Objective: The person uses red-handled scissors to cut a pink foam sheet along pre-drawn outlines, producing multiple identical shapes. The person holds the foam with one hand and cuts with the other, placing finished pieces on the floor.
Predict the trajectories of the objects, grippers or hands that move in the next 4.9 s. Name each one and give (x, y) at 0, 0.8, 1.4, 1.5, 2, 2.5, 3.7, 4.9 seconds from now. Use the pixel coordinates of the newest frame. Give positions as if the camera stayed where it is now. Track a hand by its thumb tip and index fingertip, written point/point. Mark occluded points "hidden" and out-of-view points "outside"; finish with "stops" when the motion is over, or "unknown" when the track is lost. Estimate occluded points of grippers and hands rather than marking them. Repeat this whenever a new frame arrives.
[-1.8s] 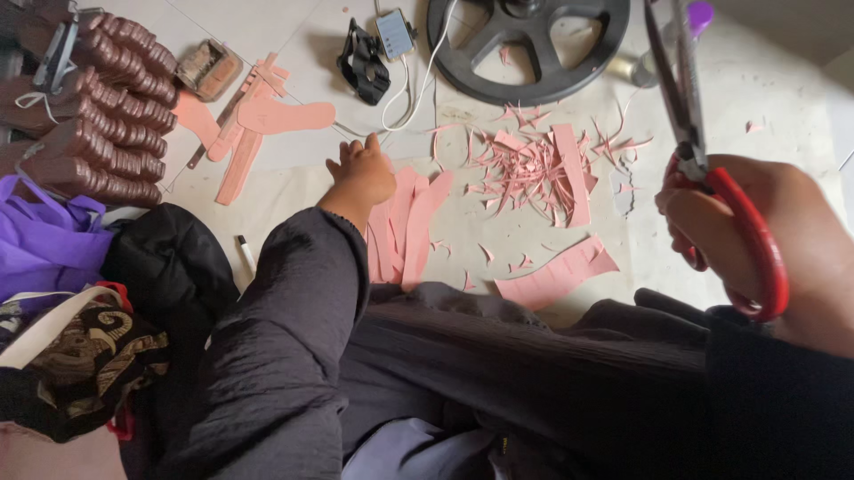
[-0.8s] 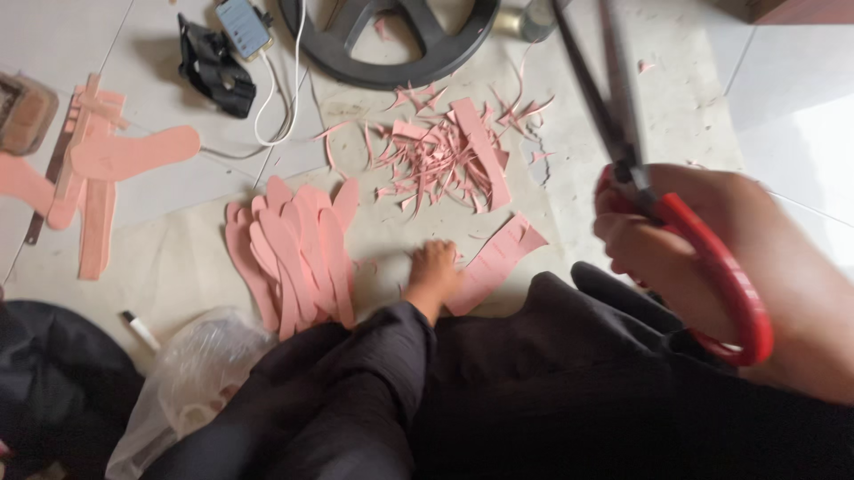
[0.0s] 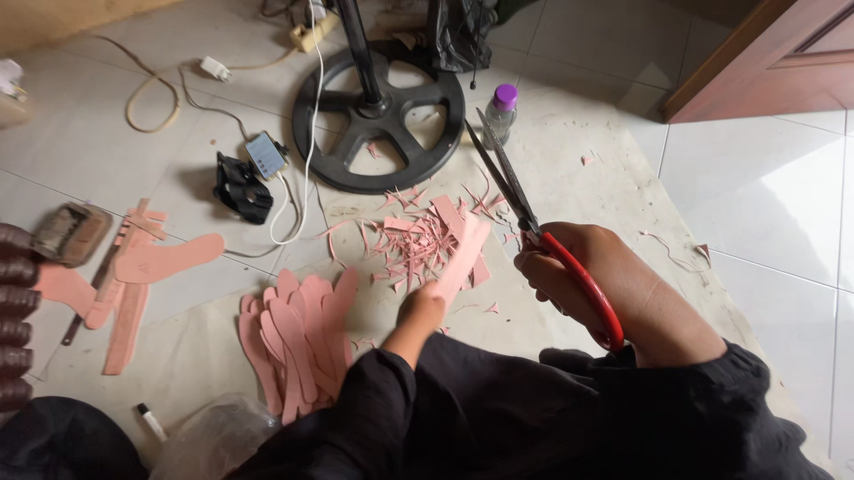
red-handled scissors: (532, 233) (509, 176) (482, 217) (464, 224) (465, 219) (475, 214) (494, 221) (480, 240)
pink foam sheet with drawn outlines: (460, 260) (367, 133) (169, 174) (166, 181) (156, 224) (172, 261) (168, 193) (192, 169)
left hand: (440, 294)/(440, 283) (396, 182)/(406, 151) (365, 199)/(383, 178) (367, 198)/(380, 169) (393, 217)/(420, 204) (412, 222)/(439, 222) (398, 216)/(421, 186) (392, 228)/(411, 206)
right hand: (518, 252)/(532, 277) (472, 196)/(467, 202) (448, 239)/(447, 240) (437, 258)/(438, 253) (448, 256)/(447, 254) (464, 247)/(461, 254) (487, 251)/(495, 266) (474, 274)/(478, 279)

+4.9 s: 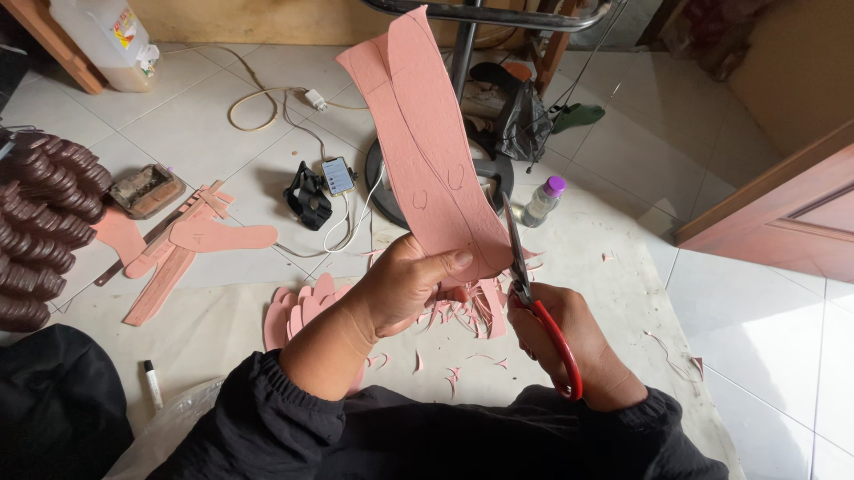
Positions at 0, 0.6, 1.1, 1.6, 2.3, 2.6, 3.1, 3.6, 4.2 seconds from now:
red-handled scissors: (523, 287) (522, 289) (518, 294) (515, 289) (519, 304) (520, 301) (514, 300) (516, 298) (528, 285)
pink foam sheet with drawn outlines: (426, 149) (443, 163) (440, 166) (436, 170) (440, 203) stops
left hand: (462, 252)/(478, 241) (466, 268)/(485, 258) (464, 267)/(479, 254) (459, 258)/(470, 251) (457, 258)/(473, 242) (457, 255)/(473, 240) (454, 252)/(468, 236) (458, 253)/(473, 239) (463, 258)/(476, 245)
right hand: (512, 313)/(512, 320) (513, 322)/(514, 327) (506, 318)/(514, 338) (508, 315)/(516, 335) (505, 329)/(504, 346) (510, 327)/(515, 344) (507, 318)/(513, 336) (509, 319)/(509, 330) (517, 315)/(519, 335)

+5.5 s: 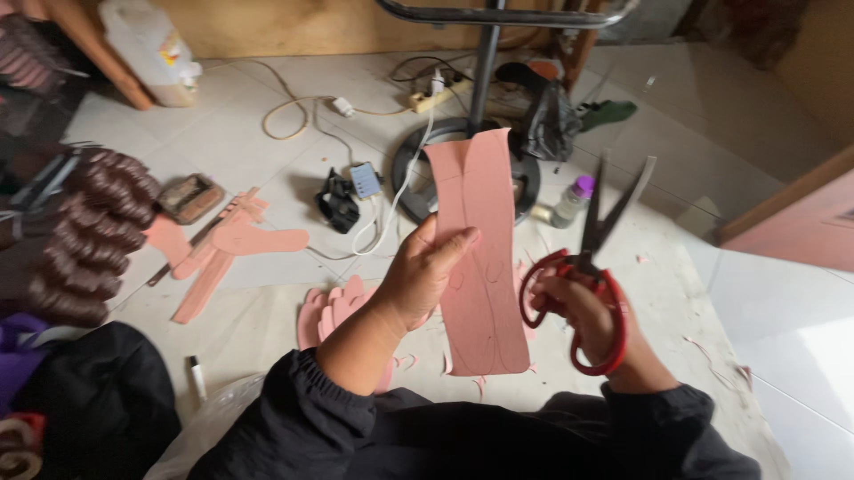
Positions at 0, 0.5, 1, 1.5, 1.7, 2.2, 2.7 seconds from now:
red-handled scissors: (583, 264) (553, 284) (585, 263) (556, 279) (544, 283) (537, 296) (543, 295)
pink foam sheet with drawn outlines: (478, 253) (474, 239) (490, 269) (480, 316) (483, 324) (492, 336) (498, 341)
left hand: (470, 233)/(479, 219) (480, 260)/(489, 244) (487, 295)/(507, 268) (485, 256)/(500, 247) (481, 256)/(497, 241) (491, 264)/(505, 250) (495, 263)/(509, 250)
right hand: (557, 278)/(543, 277) (517, 307)/(526, 312) (565, 270)/(546, 284) (532, 308)/(522, 306) (523, 311)/(516, 308) (519, 314)/(514, 307) (540, 315)/(537, 331)

